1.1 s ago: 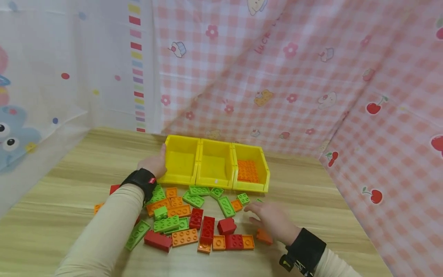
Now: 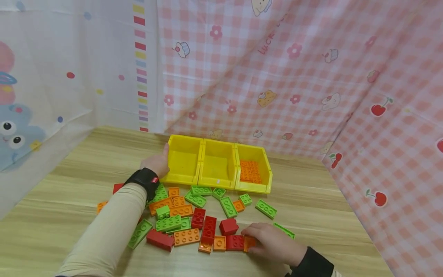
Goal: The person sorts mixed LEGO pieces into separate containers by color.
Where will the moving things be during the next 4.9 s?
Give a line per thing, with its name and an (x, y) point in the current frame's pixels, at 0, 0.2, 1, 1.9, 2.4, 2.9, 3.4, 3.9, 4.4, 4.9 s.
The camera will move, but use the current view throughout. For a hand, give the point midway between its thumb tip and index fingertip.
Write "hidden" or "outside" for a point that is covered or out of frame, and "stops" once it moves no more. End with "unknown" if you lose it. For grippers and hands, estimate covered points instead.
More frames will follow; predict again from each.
small square orange LEGO plate: (249, 244) (250, 244) (253, 185) (245, 177) (245, 178) (244, 178) (243, 179) (243, 179) (243, 179) hidden
small square orange LEGO plate: (238, 205) (238, 205) (238, 205) (238, 205) (238, 205) (238, 205) (238, 205) (238, 206) (239, 204) (255, 178)
right hand: (242, 239) (242, 239) (246, 185) (238, 179) (238, 179) (240, 181) (242, 188) (236, 205) (237, 204) (249, 179)

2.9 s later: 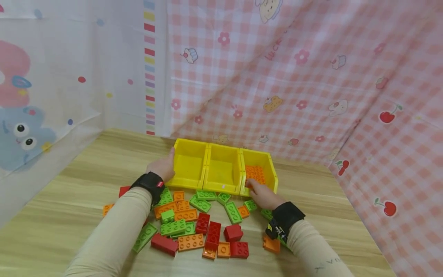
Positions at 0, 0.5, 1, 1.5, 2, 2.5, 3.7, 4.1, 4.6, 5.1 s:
small square orange LEGO plate: (244, 212) (244, 212) (243, 211) (244, 210) (260, 183) (257, 182) hidden hidden hidden hidden
right hand: (245, 186) (247, 193) (241, 211) (242, 209) (254, 184) (253, 181) (242, 205) (224, 231) (219, 245) (221, 246)

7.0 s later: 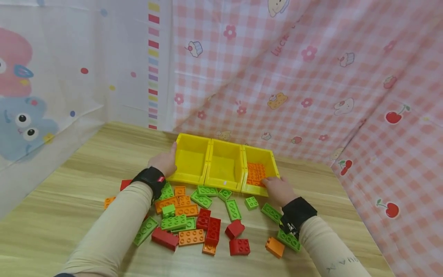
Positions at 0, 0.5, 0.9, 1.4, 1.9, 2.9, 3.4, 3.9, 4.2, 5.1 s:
small square orange LEGO plate: (209, 249) (209, 249) (208, 249) (215, 243) (239, 209) (253, 172) (257, 172) hidden hidden hidden
long orange LEGO plate: (191, 237) (191, 237) (191, 237) (191, 237) (191, 237) (191, 237) (191, 237) (191, 237) (191, 237) (207, 236)
left hand: (176, 153) (177, 153) (176, 153) (176, 153) (176, 153) (176, 153) (176, 153) (176, 153) (176, 153) (207, 232)
right hand: (259, 188) (229, 214) (211, 253) (219, 243) (241, 211) (249, 175) (254, 171) (270, 167) stops

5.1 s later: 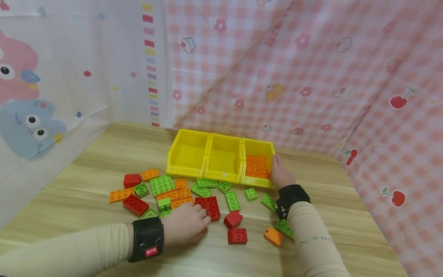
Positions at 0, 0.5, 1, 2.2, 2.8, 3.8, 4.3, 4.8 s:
long orange LEGO plate: (204, 227) (212, 226) (252, 169) (260, 172) (260, 172) (256, 172) stops
left hand: (204, 223) (218, 219) (251, 169) (256, 167) (254, 167) (170, 190) (174, 193) (173, 194)

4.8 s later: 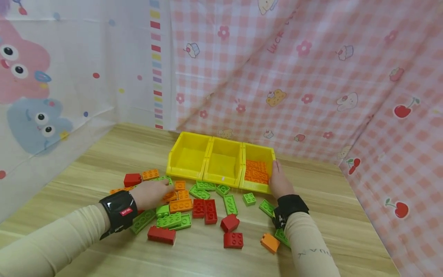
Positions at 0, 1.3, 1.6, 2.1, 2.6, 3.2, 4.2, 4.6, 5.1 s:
long orange LEGO plate: (170, 196) (254, 167) (260, 164) (261, 166) (261, 165) (261, 166) (255, 165) stops
left hand: (173, 195) (251, 169) (259, 160) (255, 162) (253, 165) (255, 163) (188, 189) (184, 202) (186, 203)

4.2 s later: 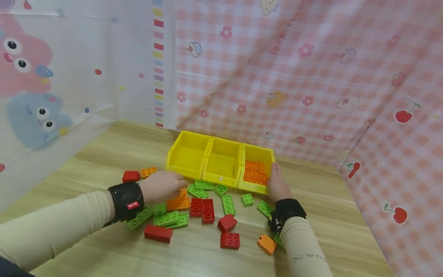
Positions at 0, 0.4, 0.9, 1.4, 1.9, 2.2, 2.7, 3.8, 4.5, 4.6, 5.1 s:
long orange LEGO plate: (179, 204) (182, 204) (183, 203) (187, 194) (245, 175) (258, 163) (258, 165) (254, 164) stops
left hand: (187, 188) (182, 202) (184, 203) (188, 195) (242, 176) (257, 161) (255, 155) (250, 159) (182, 169) (168, 169) (121, 181)

